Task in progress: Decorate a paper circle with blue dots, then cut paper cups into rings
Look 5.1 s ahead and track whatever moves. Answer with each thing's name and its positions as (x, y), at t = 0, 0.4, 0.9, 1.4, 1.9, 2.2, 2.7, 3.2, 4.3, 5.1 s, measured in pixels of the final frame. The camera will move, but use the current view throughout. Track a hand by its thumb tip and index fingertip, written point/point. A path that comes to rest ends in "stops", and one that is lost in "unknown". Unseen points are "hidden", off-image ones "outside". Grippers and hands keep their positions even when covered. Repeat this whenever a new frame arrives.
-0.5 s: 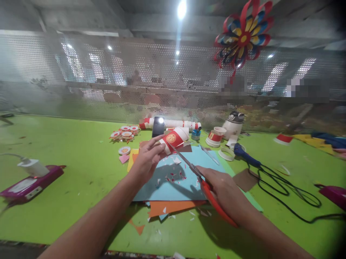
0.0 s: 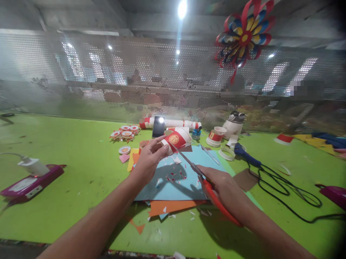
left hand: (171, 145)/(169, 137) (170, 145)/(167, 136) (171, 147)/(168, 137) (166, 145)/(170, 145) (168, 145)/(169, 146) (168, 145)/(169, 145) (170, 146)/(171, 145) (169, 145)/(171, 143) (170, 148)/(169, 137) (172, 149)/(171, 145)
right hand: (200, 179)/(190, 168) (199, 181)/(185, 171) (200, 180)/(186, 169) (203, 180)/(191, 171) (207, 181)/(195, 169) (204, 180)/(193, 169) (204, 182)/(191, 169) (200, 180)/(189, 168) (198, 183)/(191, 183) (200, 179)/(187, 178)

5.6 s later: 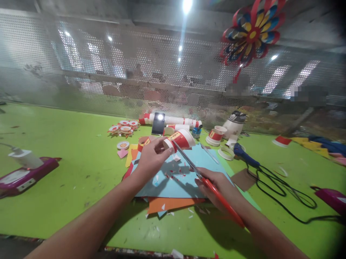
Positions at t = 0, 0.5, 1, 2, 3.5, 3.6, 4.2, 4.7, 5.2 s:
left hand: (175, 151)/(173, 141) (172, 143)/(172, 140) (173, 146)/(168, 141) (172, 144)/(168, 138) (173, 146)/(168, 143) (173, 146)/(167, 142) (172, 145)/(167, 140) (171, 143)/(167, 138) (172, 146)/(168, 138)
right hand: (199, 183)/(186, 173) (200, 180)/(187, 177) (200, 178)/(189, 180) (198, 178)/(193, 183) (198, 182)/(190, 181) stops

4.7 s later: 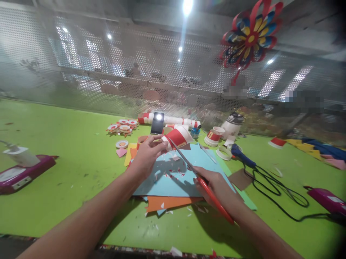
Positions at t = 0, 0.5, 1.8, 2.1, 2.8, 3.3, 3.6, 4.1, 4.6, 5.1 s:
right hand: (196, 177)/(187, 180) (196, 180)/(188, 180) (193, 183)/(186, 182) (192, 183)/(187, 183) (192, 172)/(187, 184) (195, 180)/(189, 184) (194, 181)/(183, 171) (197, 181)/(184, 175) stops

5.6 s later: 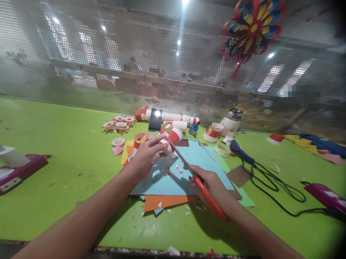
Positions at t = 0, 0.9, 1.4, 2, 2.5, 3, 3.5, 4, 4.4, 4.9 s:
red-handled scissors: (195, 176) (197, 177) (206, 163) (205, 178) (203, 180) (204, 182) (202, 182) stops
red and white paper cup: (174, 137) (173, 139) (197, 141) stops
paper cup base ring: hidden (166, 158) (167, 145) (166, 138) (169, 142) stops
left hand: (171, 146)/(172, 140) (170, 152)/(173, 140) (170, 146)/(169, 141) (171, 141)/(166, 130) (176, 146)/(170, 135) stops
right hand: (193, 182)/(184, 177) (197, 183)/(188, 180) (204, 167)/(197, 160) (194, 173)/(188, 168) (194, 177)/(191, 181) (193, 183)/(187, 183) (192, 181)/(189, 184) (193, 182)/(190, 187) (192, 183)/(192, 189) (191, 182)/(189, 187)

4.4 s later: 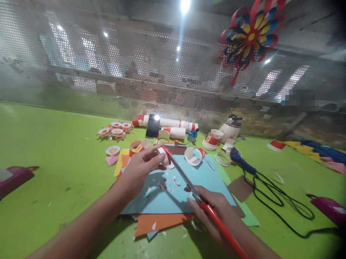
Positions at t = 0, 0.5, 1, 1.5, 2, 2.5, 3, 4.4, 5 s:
left hand: (167, 154)/(168, 147) (167, 154)/(169, 147) (166, 153)/(169, 152) (167, 153)/(170, 152) (168, 152)/(170, 151) (166, 151)/(168, 145) (168, 154)/(166, 143) (170, 157)/(171, 154) (168, 156)/(166, 145)
right hand: (189, 202)/(189, 208) (189, 200)/(186, 205) (188, 202)/(186, 207) (187, 203)/(184, 204) (187, 200)/(182, 200) (188, 203)/(182, 203) (193, 203)/(185, 201) (194, 203)/(184, 200) (194, 202)/(182, 192)

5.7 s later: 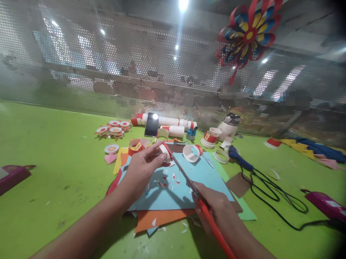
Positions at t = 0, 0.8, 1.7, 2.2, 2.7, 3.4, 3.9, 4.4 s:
left hand: (170, 154)/(167, 142) (169, 152)/(168, 145) (169, 153)/(165, 144) (168, 151)/(166, 147) (169, 154)/(168, 150) stops

